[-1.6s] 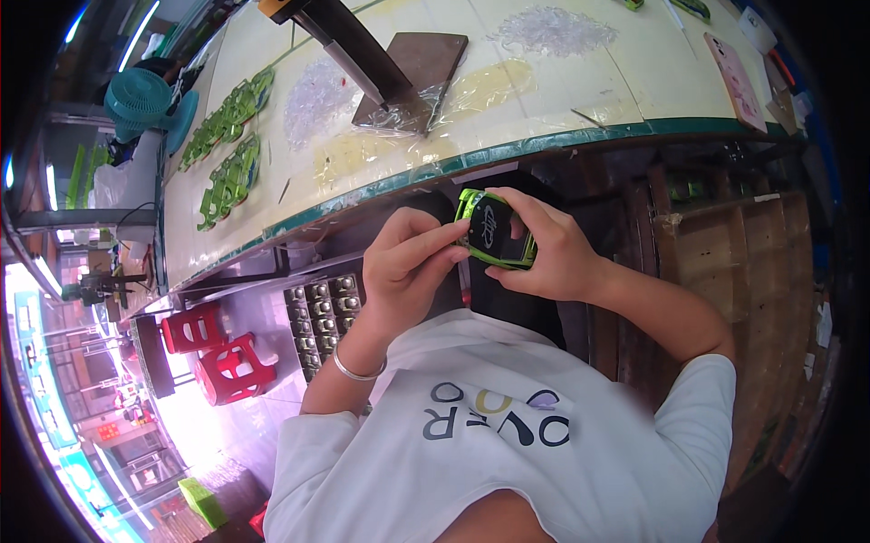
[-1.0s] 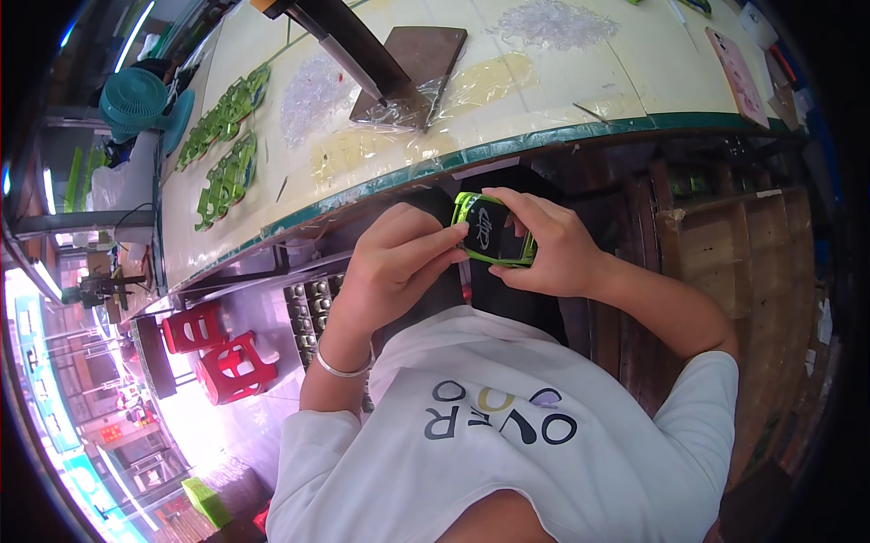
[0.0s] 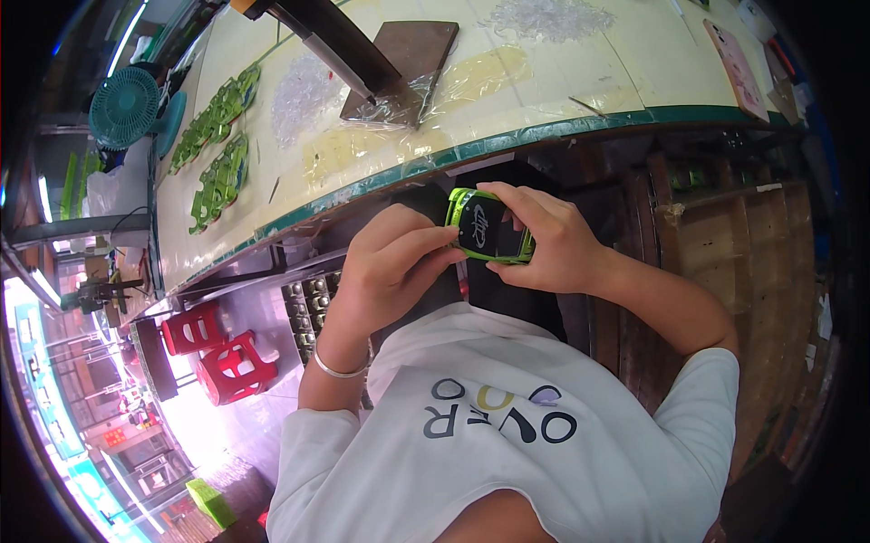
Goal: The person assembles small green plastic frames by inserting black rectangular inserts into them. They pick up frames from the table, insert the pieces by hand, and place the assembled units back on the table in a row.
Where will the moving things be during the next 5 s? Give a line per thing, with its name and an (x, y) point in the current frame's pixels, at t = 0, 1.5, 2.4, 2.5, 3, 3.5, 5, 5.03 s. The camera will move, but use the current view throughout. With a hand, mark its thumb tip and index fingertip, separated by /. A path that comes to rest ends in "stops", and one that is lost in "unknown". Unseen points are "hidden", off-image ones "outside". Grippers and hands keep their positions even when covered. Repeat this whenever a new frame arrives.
green toy car shell: (489, 227) (482, 258) (489, 262) (489, 265) (482, 255) (488, 249) (490, 260) (489, 261)
left hand: (456, 258)/(452, 232) (432, 229)/(450, 226) (467, 223)/(479, 223) (465, 223)/(479, 224) (472, 219)/(480, 223) (479, 240)/(481, 236) (481, 275)/(480, 255) (481, 275)/(481, 255)
right hand: (501, 262)/(487, 187) (500, 236)/(495, 186) (563, 56)/(569, 57) (566, 55)/(573, 56) (539, 151)/(541, 149) (518, 206)/(521, 207) (519, 256)/(506, 212) (519, 259)/(505, 213)

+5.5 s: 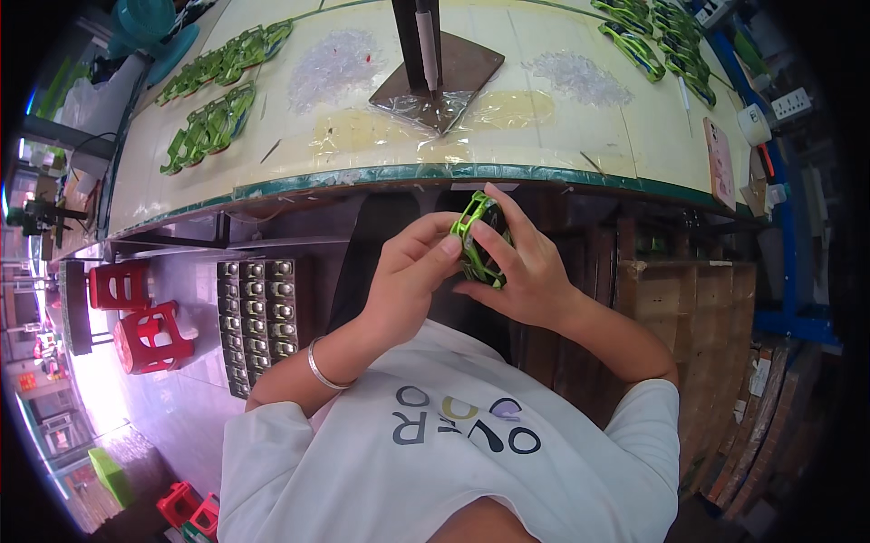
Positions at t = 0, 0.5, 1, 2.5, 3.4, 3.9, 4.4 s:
green toy car shell: (480, 240) (480, 285) (478, 156) (479, 148) (482, 126) (492, 171) (644, 70)
left hand: (454, 237)/(470, 222) (461, 292)/(471, 216) (460, 187)/(448, 122) (465, 187)/(437, 110) (466, 257)/(411, 106) (447, 246)/(424, 154) (352, 145)/(348, 138)
right hand: (466, 284)/(468, 228) (490, 314)/(479, 229) (506, 118)/(438, 119) (517, 108)/(462, 113) (520, 91)/(452, 107) (517, 130)/(461, 157) (644, 89)/(645, 61)

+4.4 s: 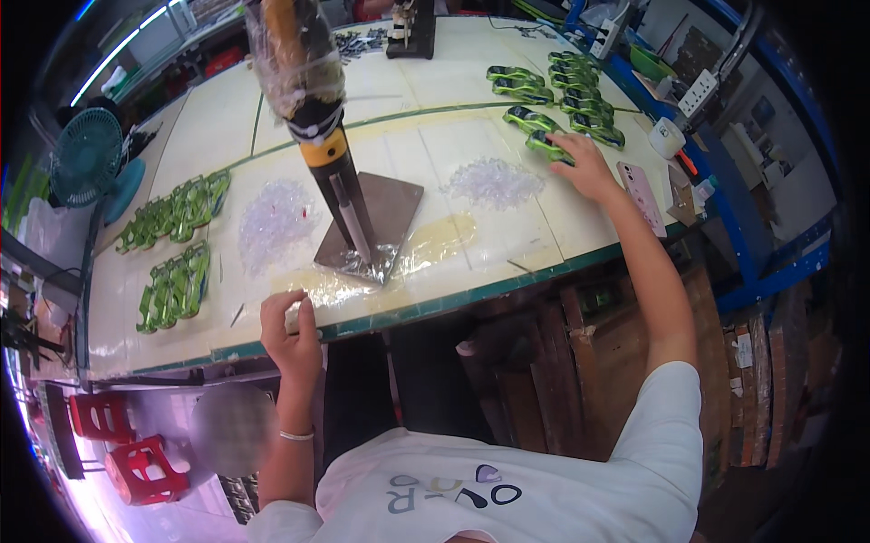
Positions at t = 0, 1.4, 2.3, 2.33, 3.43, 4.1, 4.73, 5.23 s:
green toy car shell: (551, 147) (542, 122) stops
green toy car shell: (197, 277) (197, 277) (197, 277) (197, 277) (438, 371) (444, 391) (434, 371) (433, 361)
smartphone in pink case: (642, 198) (672, 211) (646, 195) (645, 197) (636, 198) stops
left hand: (308, 303)/(303, 298) (297, 300)/(298, 299) (310, 294)/(308, 292) (314, 291)/(312, 288) (456, 411)/(456, 392) (241, 274)/(239, 277) (248, 324)/(247, 314) (421, 399)/(417, 375)
right hand: (554, 164)/(551, 134) (695, 210)/(669, 182) (641, 184)/(643, 182) (636, 190)/(642, 186) (446, 394)/(427, 363) (440, 398)/(417, 374) (435, 371)/(419, 364) (438, 397)/(440, 336)

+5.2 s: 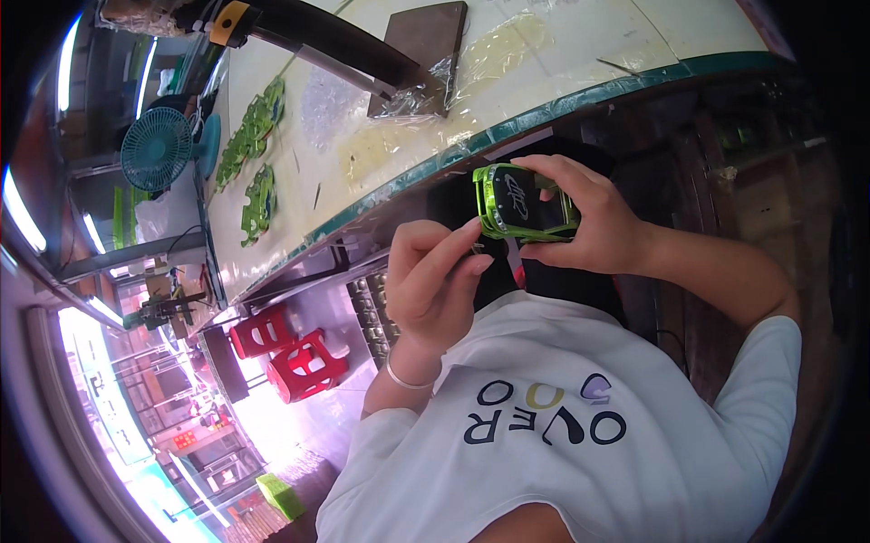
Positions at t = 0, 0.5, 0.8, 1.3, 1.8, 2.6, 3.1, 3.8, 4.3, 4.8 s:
green toy car shell: (526, 204) (523, 208) (522, 201) (501, 215) (519, 270) (519, 265) (507, 266) (505, 273) (498, 228) (484, 270)
left hand: (492, 254)/(474, 222) (495, 241)/(483, 210) (506, 239)/(487, 198) (453, 221)/(455, 190) (463, 241)/(489, 227) (474, 238)/(495, 222) (489, 252)/(513, 224) (506, 260)/(526, 231) (456, 226)/(483, 182) (473, 278)/(488, 202)
right hand: (530, 251)/(519, 168) (532, 247)/(520, 169) (532, 237)/(523, 157) (521, 257)/(515, 181) outside outside/(676, 5) (550, 229)/(546, 222) (555, 238)/(547, 222) (521, 276)/(471, 226) (534, 303)/(486, 246)

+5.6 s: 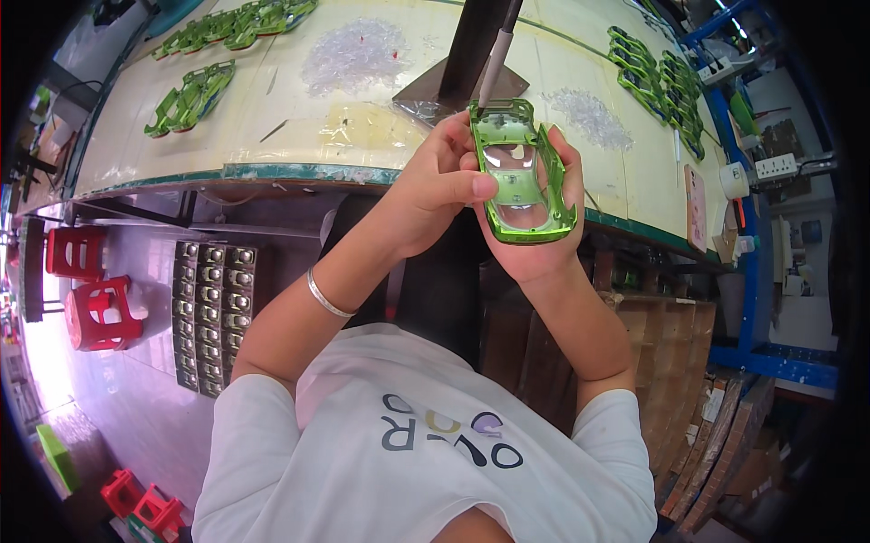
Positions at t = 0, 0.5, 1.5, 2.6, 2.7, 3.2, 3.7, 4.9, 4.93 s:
green toy car shell: (521, 171) (525, 171) (521, 170) (540, 158) (542, 157) (578, 192) (645, 115) hidden hidden
left hand: (500, 180)/(494, 117) (504, 172)/(498, 117) (504, 216)/(465, 121) (531, 258)/(476, 106) (536, 252)/(479, 107) (373, 179)/(365, 150) (309, 131)/(304, 124) (221, 98)/(219, 90) (222, 95)/(219, 87)
right hand: (559, 134)/(501, 119) (569, 134)/(503, 116) (549, 134)/(487, 142) (555, 119)/(499, 127) (557, 119)/(501, 127) (610, 173)/(567, 165) (645, 132)/(646, 109) (639, 217)/(634, 191) (639, 262)/(637, 238)

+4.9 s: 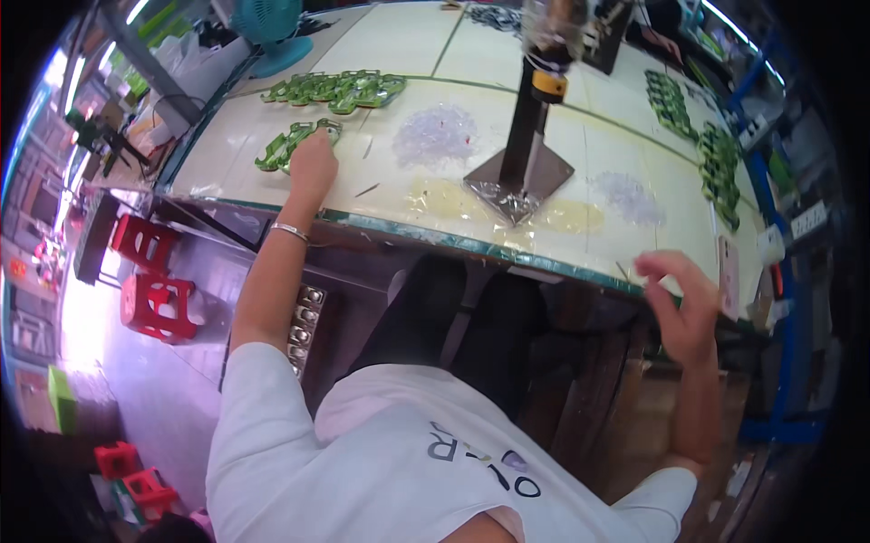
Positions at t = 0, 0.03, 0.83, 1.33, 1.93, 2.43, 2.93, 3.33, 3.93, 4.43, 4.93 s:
green toy car shell: (319, 137) (316, 140) (420, 252) (493, 297) (530, 337) (524, 339) (545, 324) (548, 319) (551, 326) (549, 322) (562, 325)
left hand: (324, 151)/(323, 143) (325, 149)/(323, 141) (397, 265)/(406, 245) (480, 311)/(486, 299) (385, 117)/(385, 117) (374, 136)/(375, 125) (435, 252)/(444, 238) (519, 325)/(531, 304) (519, 338)/(537, 314) (516, 331)/(544, 298) (528, 322)/(539, 296)
right hand: (653, 283)/(648, 259) (643, 317)/(638, 296) (469, 449)/(455, 442) (501, 361)/(537, 281) (518, 374)/(513, 331) (512, 380)/(507, 333) (523, 357)/(536, 309) (525, 354)/(554, 307) (527, 356)/(559, 313) (523, 356)/(555, 311) (530, 355)/(566, 310)

